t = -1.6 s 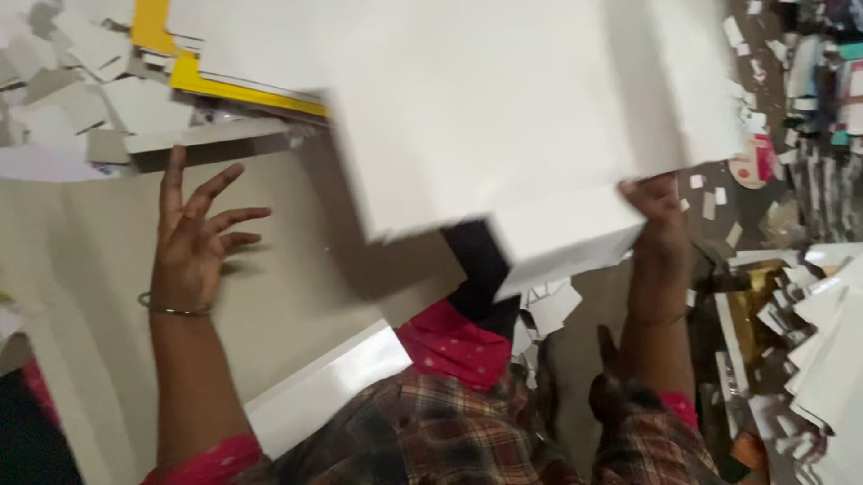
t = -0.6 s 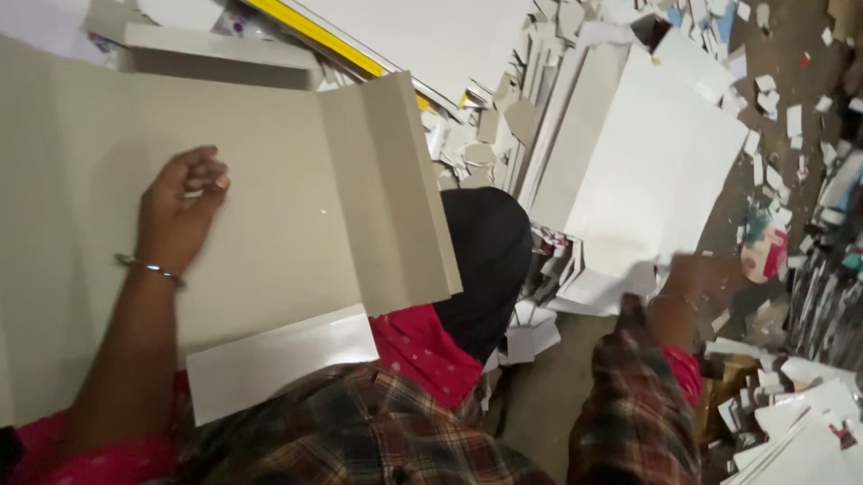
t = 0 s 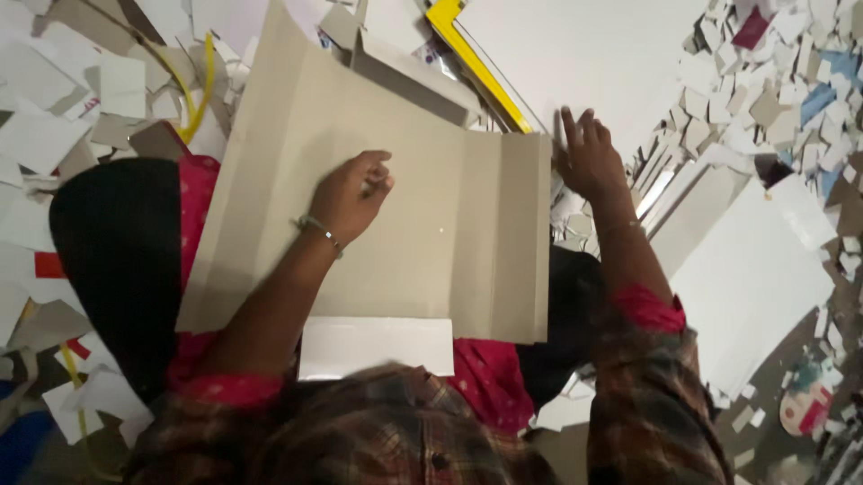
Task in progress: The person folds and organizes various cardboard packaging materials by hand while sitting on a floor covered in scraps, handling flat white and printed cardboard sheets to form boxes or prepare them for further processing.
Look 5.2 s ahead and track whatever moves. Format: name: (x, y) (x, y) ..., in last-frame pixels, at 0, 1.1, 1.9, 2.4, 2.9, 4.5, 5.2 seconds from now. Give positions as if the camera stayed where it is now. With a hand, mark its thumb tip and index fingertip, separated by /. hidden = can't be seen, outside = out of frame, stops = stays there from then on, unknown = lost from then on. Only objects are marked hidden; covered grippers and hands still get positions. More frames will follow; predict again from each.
white cardboard box with grey-brown inside: (580, 54) (431, 177) (406, 194) (407, 220) (403, 226) (410, 178) (401, 161)
left hand: (389, 180)/(386, 157) (384, 283)/(387, 220) (386, 314)/(361, 305) (371, 294)/(358, 249) (333, 238)/(331, 246) (415, 280)/(413, 264) (418, 294)/(418, 238)
right hand: (558, 152)/(568, 109) (507, 237)/(517, 202) (436, 310)/(430, 277) (427, 325)/(439, 281) (445, 336)/(439, 283) (375, 161)/(350, 148) (419, 91)/(427, 49)

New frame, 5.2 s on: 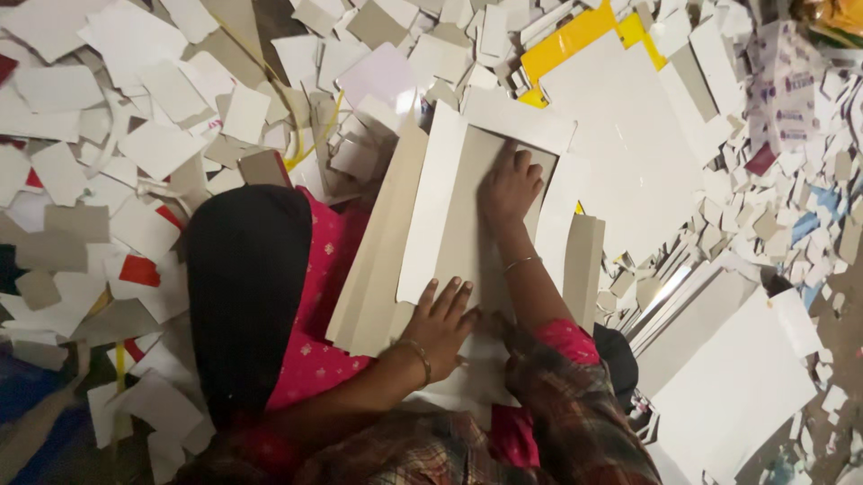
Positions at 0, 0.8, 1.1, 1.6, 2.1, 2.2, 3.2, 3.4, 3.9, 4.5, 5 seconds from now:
white cardboard box with grey-brown inside: (479, 236) (484, 226) (490, 223) (484, 215) (503, 213) (505, 224) (493, 264) (490, 255) (542, 287) (580, 277) (494, 212)
left hand: (464, 362)/(474, 308) (464, 359)/(480, 305) (467, 361)/(482, 304) (470, 356)/(479, 302) (460, 327)/(464, 292) (459, 317)/(449, 278) (466, 253)/(425, 202) (445, 233)/(406, 190) (409, 220)/(426, 200) (449, 239)/(460, 222) (419, 248)/(393, 198)
right hand: (497, 172)/(514, 139) (534, 134)/(562, 118) (484, 108)/(521, 81) (499, 104)/(524, 93) (432, 210)/(432, 161) (498, 225)/(523, 196) (560, 278)/(589, 262) (600, 282)/(587, 284) (627, 333)/(625, 323) (566, 282)/(626, 235) (542, 238)/(562, 220)

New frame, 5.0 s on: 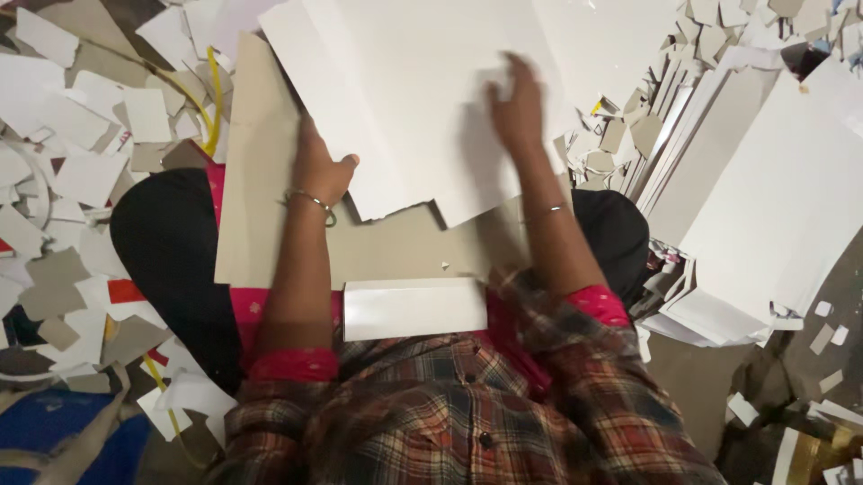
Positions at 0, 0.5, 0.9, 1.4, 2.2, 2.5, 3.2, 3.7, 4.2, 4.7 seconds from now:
white cardboard box with grey-brown inside: (425, 88) (436, 85) (433, 80) (442, 101) (475, 108) (743, 153) (778, 222) (758, 199) stops
left hand: (355, 157)/(305, 115) (344, 158)/(298, 103) (332, 154)/(293, 99) (332, 161)/(304, 99) (309, 115)/(300, 93) (292, 109)/(303, 107) (318, 139)/(312, 130) (339, 147)/(323, 129) (340, 152)/(322, 132) (335, 159)/(313, 139)
right hand: (488, 94)/(503, 65) (573, 82)/(603, 75) (598, 109)/(570, 101) (561, 146)/(553, 151) (574, 209)/(588, 188) (782, 236)/(810, 229) (791, 289)/(783, 301) (768, 269)/(830, 274) (710, 233)/(742, 224) (548, 111)/(554, 67)

